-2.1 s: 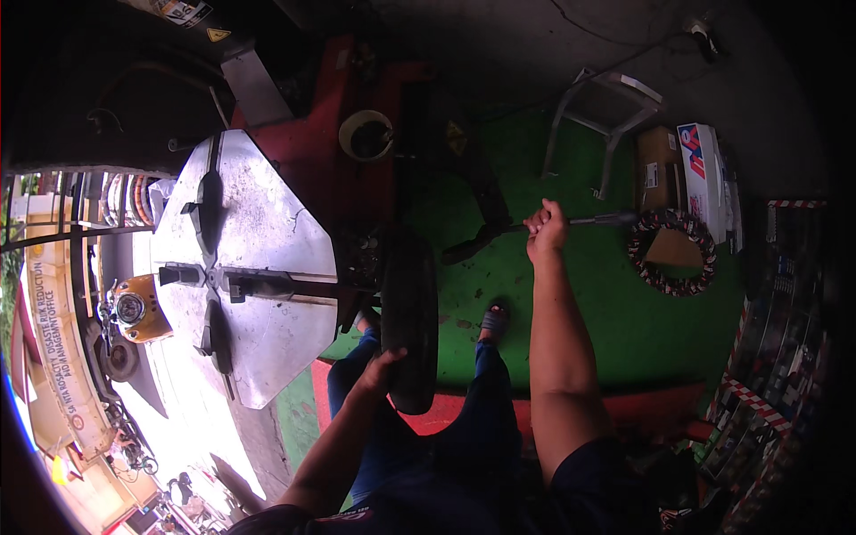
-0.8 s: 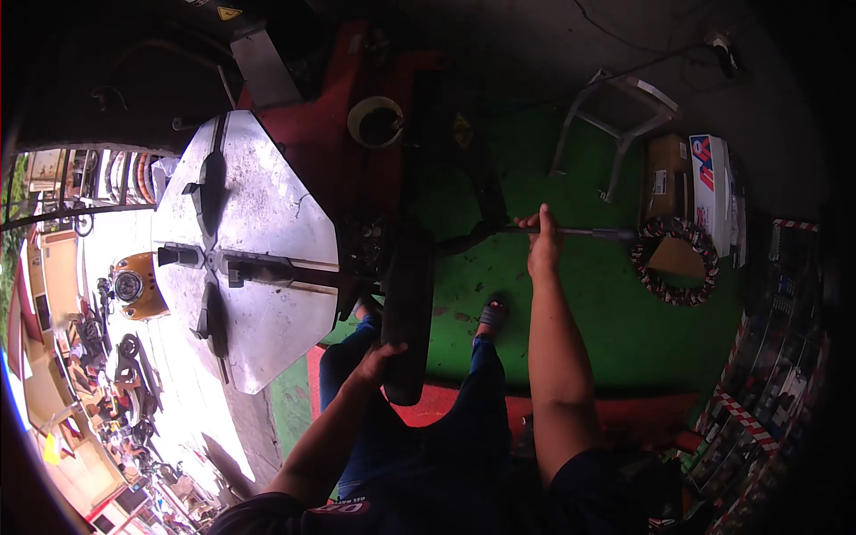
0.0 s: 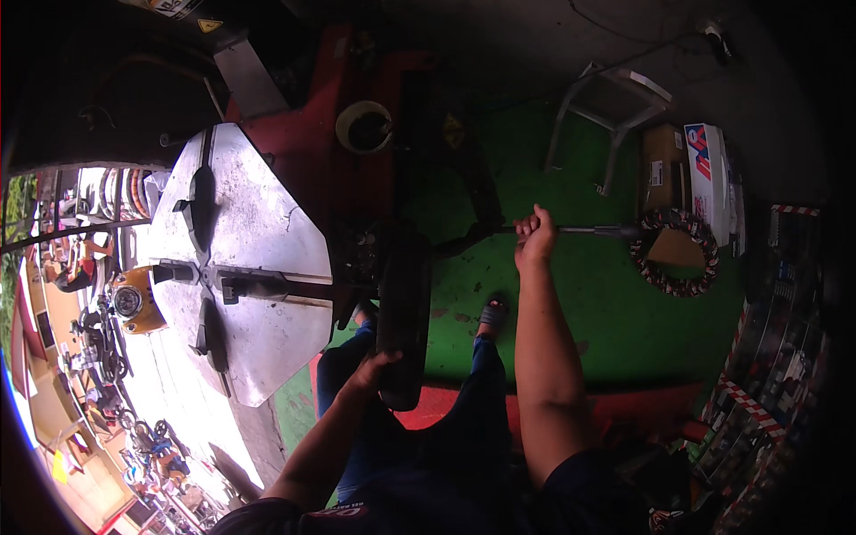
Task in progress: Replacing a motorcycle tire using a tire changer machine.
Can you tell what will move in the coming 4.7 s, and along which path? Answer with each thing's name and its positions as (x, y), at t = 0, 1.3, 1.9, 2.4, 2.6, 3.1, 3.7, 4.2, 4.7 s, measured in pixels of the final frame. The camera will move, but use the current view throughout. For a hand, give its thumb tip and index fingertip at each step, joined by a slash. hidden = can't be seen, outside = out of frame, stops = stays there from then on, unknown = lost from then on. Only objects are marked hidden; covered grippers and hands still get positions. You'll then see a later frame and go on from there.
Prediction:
bead breaker arm with lever handle: (511, 229) (492, 237) (493, 236) (496, 236) (501, 232) (508, 229) (498, 232) stops
right hand: (538, 205)/(537, 224) (531, 228)/(527, 228) (536, 221)/(529, 236) (549, 212)/(537, 238) (567, 204)/(557, 234) (561, 204)/(554, 220) (498, 210)/(489, 228) (498, 211)/(492, 227) (498, 213)/(496, 231)

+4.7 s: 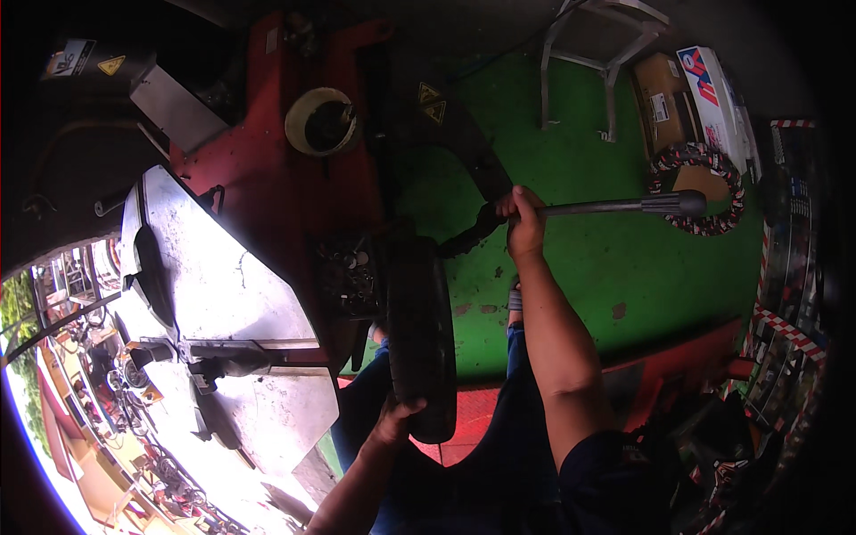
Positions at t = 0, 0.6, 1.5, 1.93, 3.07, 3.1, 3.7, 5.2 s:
motorcycle wheel with black tire: (421, 338) (417, 339) (425, 342) (423, 344) (431, 338) (434, 339) (458, 358) (440, 346)
bead breaker arm with lever handle: (516, 211) (510, 218) (504, 229) (520, 221) (520, 221) (520, 221) (520, 221) (556, 179)
left hand: (420, 403)/(430, 376) (420, 405)/(428, 374) (415, 395)/(425, 371) (461, 398)/(396, 387) (446, 387)/(402, 393) (449, 383)/(404, 391) (453, 406)/(474, 386) (405, 325)/(425, 321)
right hand: (512, 188)/(515, 211) (515, 190)/(509, 208) (481, 230)/(482, 230) (448, 397)/(438, 396) (432, 394)/(416, 385) (437, 393)/(420, 385) (467, 361)/(441, 357) (597, 134)/(588, 158)

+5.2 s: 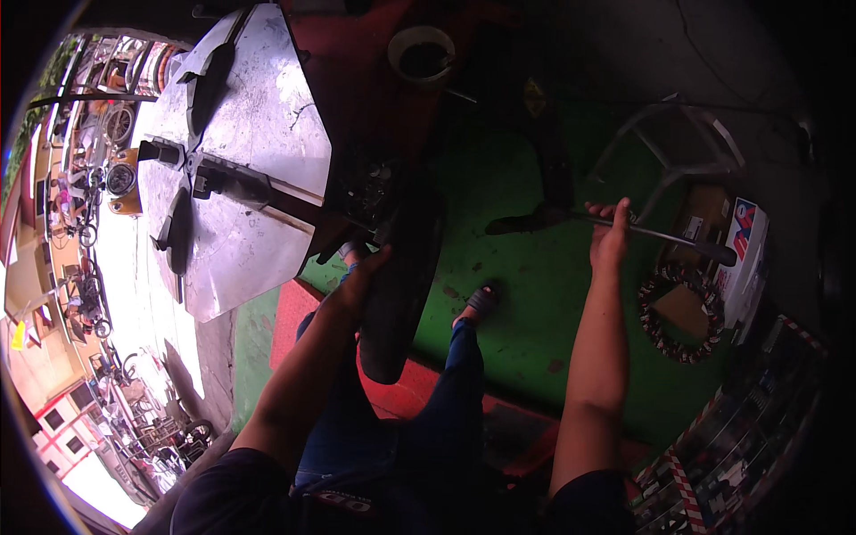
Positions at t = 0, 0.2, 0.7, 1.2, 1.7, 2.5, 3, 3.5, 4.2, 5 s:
motorcycle wheel with black tire: (401, 284) (401, 281) (401, 282) (397, 281) (394, 277) (398, 269) (396, 276) (402, 283) (490, 330) (436, 313)
bead breaker arm with lever handle: (572, 215) (569, 216) (550, 217) (530, 216) (525, 218) (515, 214) (515, 214) (515, 214) (515, 214) (536, 213)
left hand: (385, 247)/(402, 257) (384, 251)/(400, 258) (378, 257)/(404, 262) (380, 262)/(389, 258) (373, 261)/(386, 259) (404, 323)/(357, 282) (398, 320)/(356, 302) (407, 319)/(358, 300) (472, 339)/(463, 328) (417, 328)/(427, 329)
right hand: (626, 200)/(608, 214) (606, 197)/(592, 219) (575, 199)/(572, 222) (542, 197)/(539, 218) (538, 200)/(534, 222) (394, 326)/(385, 322) (375, 347)/(373, 331) (378, 350)/(371, 334) (457, 344)/(466, 340) (507, 228)/(517, 237)

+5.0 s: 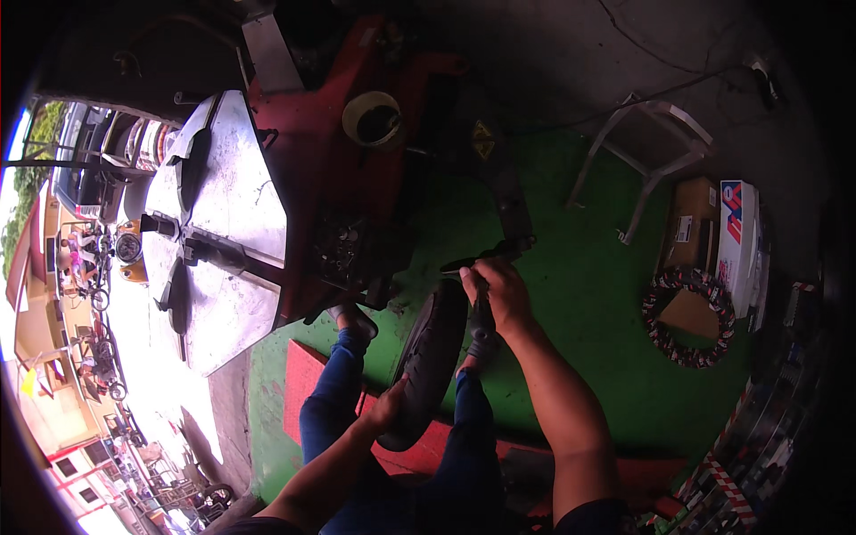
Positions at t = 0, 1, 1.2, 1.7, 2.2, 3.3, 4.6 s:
motorcycle wheel with black tire: (425, 364) (381, 333) (378, 334) (375, 336) (375, 333) hidden (375, 330)
bead breaker arm with lever handle: (503, 251) (527, 252) (524, 253) (506, 256) (499, 255) (487, 258) (469, 258)
left hand: (406, 379)/(419, 380) (346, 353)/(367, 345) stops
right hand: (467, 270)/(479, 277) (561, 231)/(556, 252) (554, 233)/(549, 255) (531, 237)/(527, 259) (522, 240)/(520, 262) (496, 237)/(494, 260) (460, 250)/(458, 260)

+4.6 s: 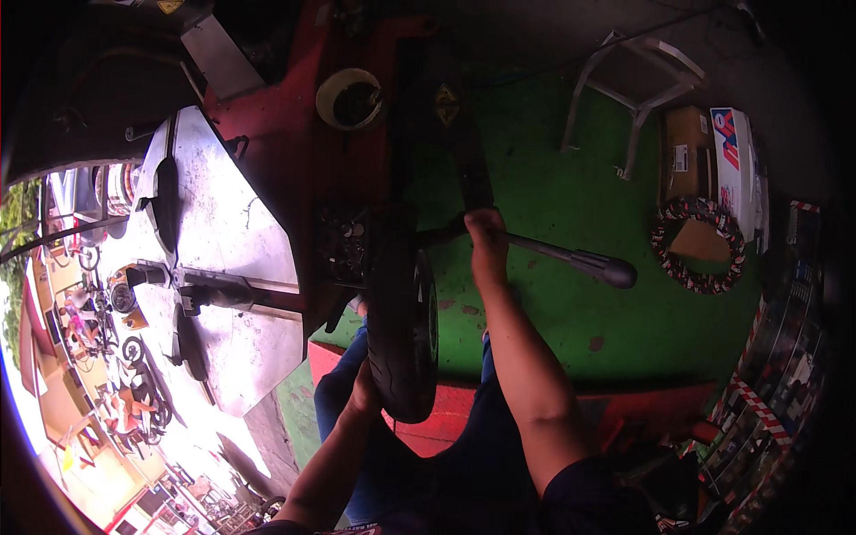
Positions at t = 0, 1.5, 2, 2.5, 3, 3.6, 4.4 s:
motorcycle wheel with black tire: (401, 321) (425, 330) (413, 384) outside outside outside outside
bead breaker arm with lever handle: (484, 227) (518, 242) stops
left hand: (369, 353)/(391, 339) (434, 368)/(379, 360) (475, 471)/(406, 455) outside outside unknown
right hand: (474, 221)/(473, 231) (426, 370)/(411, 367) (433, 353)/(389, 360) unknown

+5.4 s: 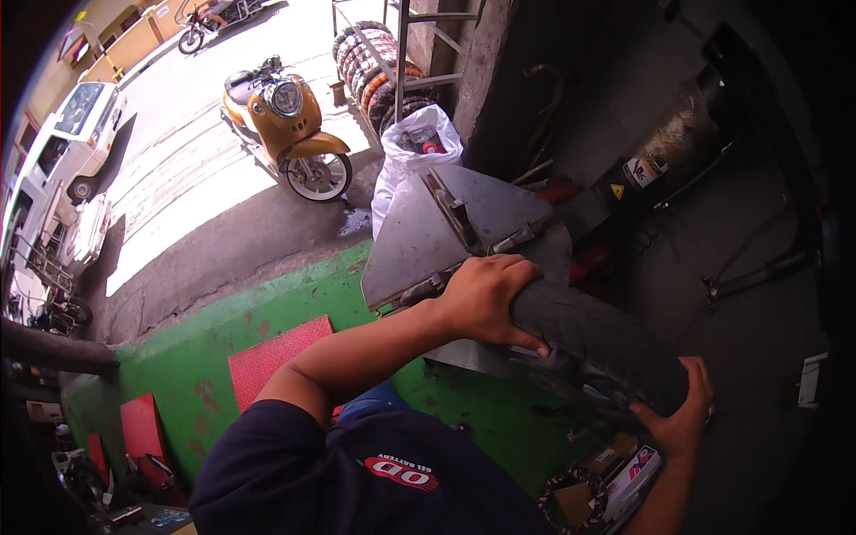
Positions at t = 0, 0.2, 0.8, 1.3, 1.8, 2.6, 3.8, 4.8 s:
motorcycle wheel with black tire: (588, 350) (582, 345) (584, 355) (582, 354) (584, 358) (586, 380) (587, 357) (584, 351)
left hand: (536, 350)/(537, 271) (530, 340)/(543, 257) (564, 344)/(568, 274) (616, 355)/(605, 286) (594, 367)/(581, 292) (577, 372)/(579, 291) (528, 289)/(499, 216) (513, 324)/(511, 255)
right hand: (632, 406)/(682, 361) (623, 414)/(676, 370) (651, 426)/(706, 382) (678, 392)/(704, 349) (679, 396)/(710, 361) (650, 412)/(687, 370) (674, 369)/(679, 346) (620, 416)/(659, 379)

